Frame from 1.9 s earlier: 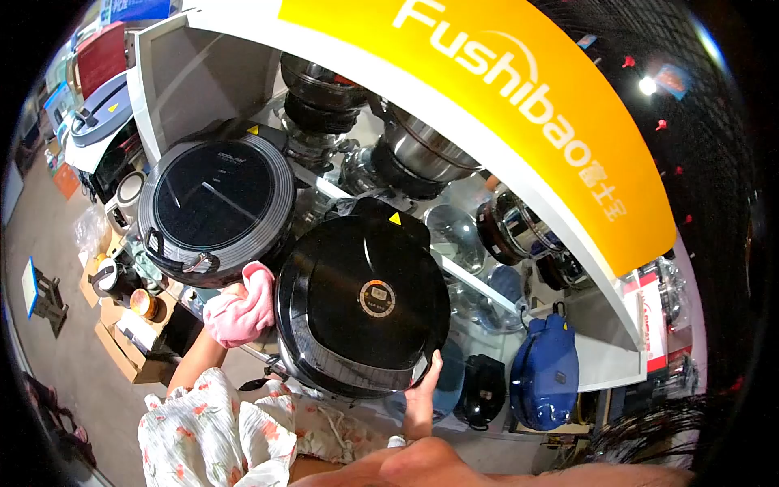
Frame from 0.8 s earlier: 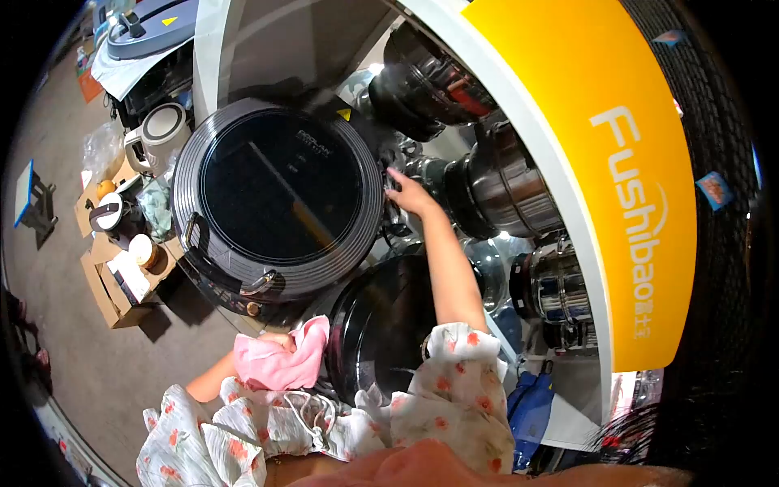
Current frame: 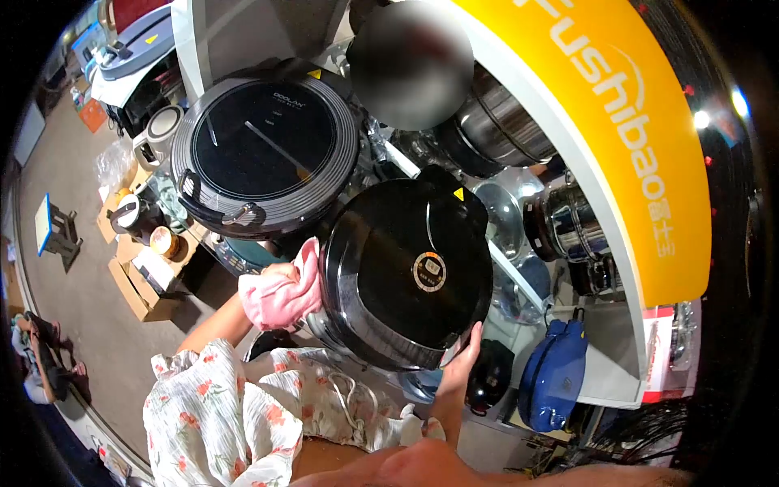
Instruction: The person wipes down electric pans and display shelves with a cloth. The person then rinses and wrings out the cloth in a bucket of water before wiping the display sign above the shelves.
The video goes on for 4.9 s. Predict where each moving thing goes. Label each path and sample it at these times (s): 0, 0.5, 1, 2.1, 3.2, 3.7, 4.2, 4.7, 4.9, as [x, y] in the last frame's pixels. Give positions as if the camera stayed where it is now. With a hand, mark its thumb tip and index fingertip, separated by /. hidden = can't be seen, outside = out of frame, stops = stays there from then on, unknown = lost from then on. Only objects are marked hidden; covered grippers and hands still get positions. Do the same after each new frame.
pink cloth: [282, 293] [293, 270] [400, 373] [464, 308] [477, 228] [428, 188] [388, 198] [415, 216] [422, 224]
glossy black electric pan with silver band: [408, 273] [418, 258] stops
left hand: [281, 259]/[300, 253] [312, 267]/[329, 245] [400, 383]/[415, 332] [416, 339]/[422, 319] [413, 339]/[424, 319] [408, 340]/[418, 327] [408, 339]/[417, 326] [405, 341]/[416, 334] [404, 341]/[416, 336]
right hand: [481, 323]/[470, 306] [483, 314]/[479, 303] [436, 409]/[449, 365] [458, 330]/[473, 302] [464, 231]/[472, 212] [418, 200]/[413, 171] [379, 214]/[361, 188] [424, 233]/[417, 207] [413, 239]/[402, 215]

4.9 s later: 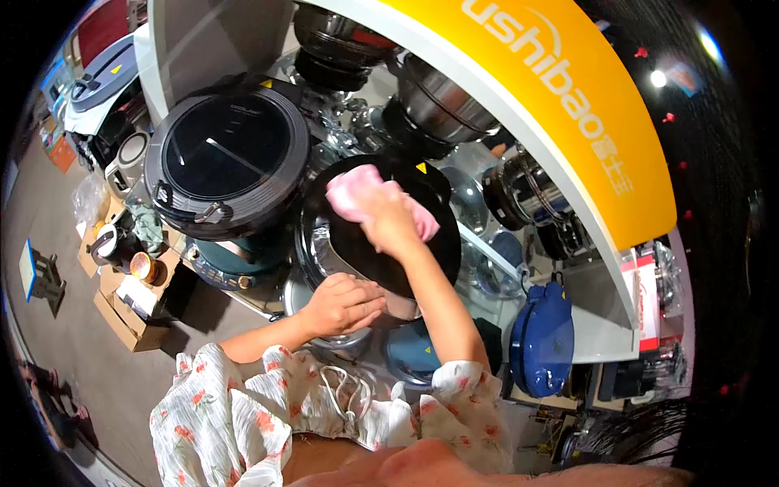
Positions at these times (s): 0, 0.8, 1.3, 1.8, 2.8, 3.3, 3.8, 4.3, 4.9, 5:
pink cloth: [375, 201] [448, 195] [435, 181] [443, 177] [430, 177] [435, 175] [429, 193] [423, 264] [371, 232] [380, 243]
right hand: [369, 216]/[355, 195] [446, 197]/[447, 193] [439, 189]/[443, 174] [433, 180]/[427, 170] [434, 176]/[429, 173] [434, 176]/[429, 169] [429, 193]/[412, 178] [424, 288]/[409, 281] [362, 256]/[344, 256] [379, 272]/[360, 270]

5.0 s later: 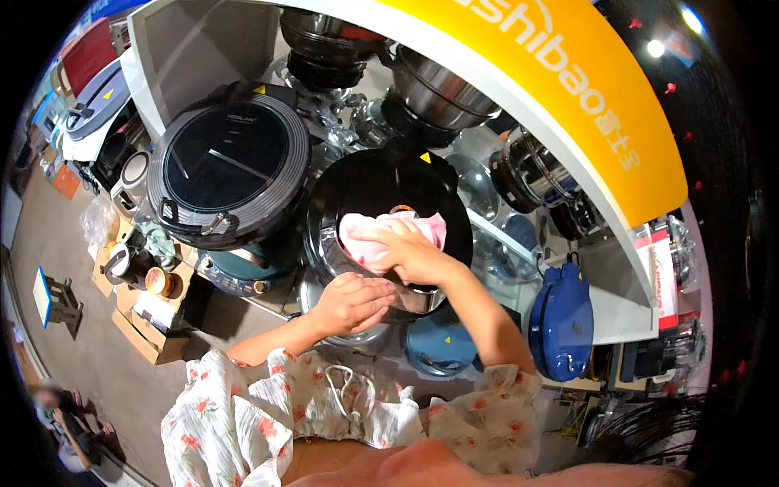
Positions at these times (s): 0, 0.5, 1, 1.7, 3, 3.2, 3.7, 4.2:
pink cloth: [387, 237] [501, 283] [443, 345] [389, 317] [333, 260] [334, 205] [401, 182] [426, 188]
left hand: [382, 307]/[392, 298] [379, 311]/[387, 307] [360, 310]/[364, 310] [384, 385]/[378, 304] [343, 229]/[352, 202] [350, 166]/[349, 155] [415, 158]/[415, 147] [452, 174]/[450, 169]
right hand: [389, 267]/[370, 267] [507, 286]/[495, 271] [458, 339]/[444, 327] [374, 349]/[387, 308] [453, 303]/[447, 285] [449, 304]/[446, 285] [442, 303]/[446, 289] [444, 305]/[447, 293]

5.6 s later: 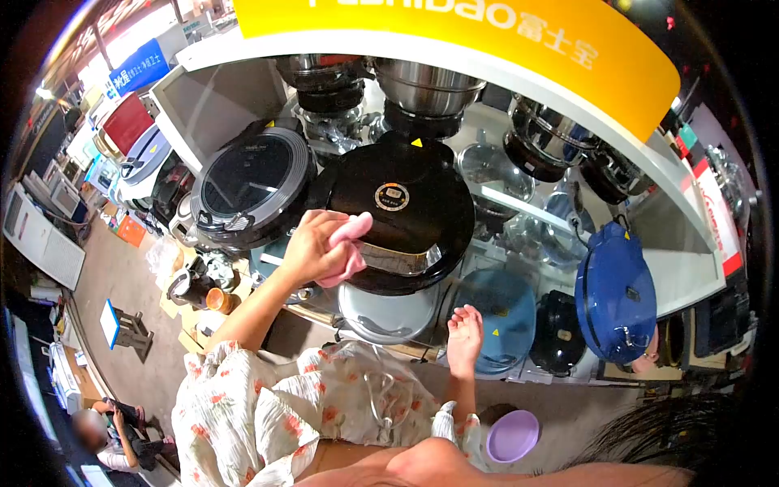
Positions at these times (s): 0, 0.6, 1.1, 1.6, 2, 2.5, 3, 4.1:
pink cloth: [346, 250] [353, 258] [455, 304] [458, 322] [490, 301] [483, 303] [472, 323] [488, 320]
left hand: [344, 246]/[350, 223] [348, 256]/[345, 234] [443, 314]/[461, 291] [455, 344]/[466, 310] [489, 312]/[500, 287] [483, 314]/[493, 289] [473, 338]/[483, 314] [308, 247]/[327, 249]
right hand: [475, 315]/[467, 307] [463, 323]/[459, 316] [462, 322]/[460, 319] [481, 352]/[488, 341] [463, 367]/[463, 358] [457, 368]/[456, 359] [461, 366]/[461, 357] [458, 280]/[456, 278]

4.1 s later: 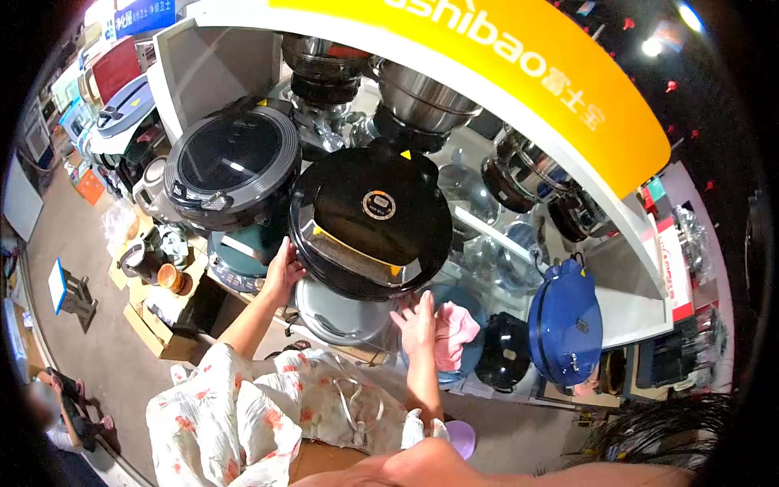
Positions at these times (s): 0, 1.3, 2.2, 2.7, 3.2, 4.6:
pink cloth: [452, 334] [452, 326] [505, 260] [514, 270] [489, 263] [444, 286]
left hand: [284, 239]/[301, 244] [274, 240]/[287, 242] [286, 268]/[279, 275] [284, 270]/[278, 276] [289, 271]/[282, 275] [290, 271]/[288, 273]
right hand: [429, 294]/[424, 291] [436, 328]/[455, 315] [493, 247]/[494, 240] [500, 256]/[512, 254] [480, 263]/[492, 258] [432, 288]/[443, 275]

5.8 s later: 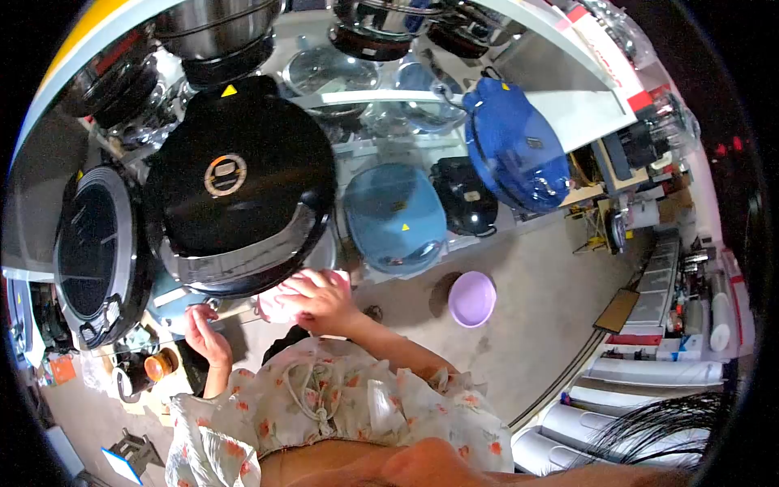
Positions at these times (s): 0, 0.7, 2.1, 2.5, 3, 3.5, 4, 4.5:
pink cloth: [298, 297] [430, 232] [552, 198] [536, 200] [503, 194] [498, 202] stops
royal blue electric pan: [517, 147] [517, 147] [516, 151] [489, 157] [434, 164] [425, 166] [424, 167] [419, 167]
left hand: [194, 310]/[209, 314] [423, 275]/[424, 273] [509, 160]/[467, 159] [464, 165]/[436, 160] [394, 192]/[375, 187] [375, 193]/[370, 194] [362, 199]/[361, 201] [390, 112]/[373, 110]
right hand: [295, 315]/[282, 296] [428, 250]/[428, 227] [559, 157]/[541, 159] [539, 166]/[520, 170] [498, 156]/[488, 164] [492, 164]/[484, 172] [493, 166]/[490, 179] [500, 170]/[483, 170]

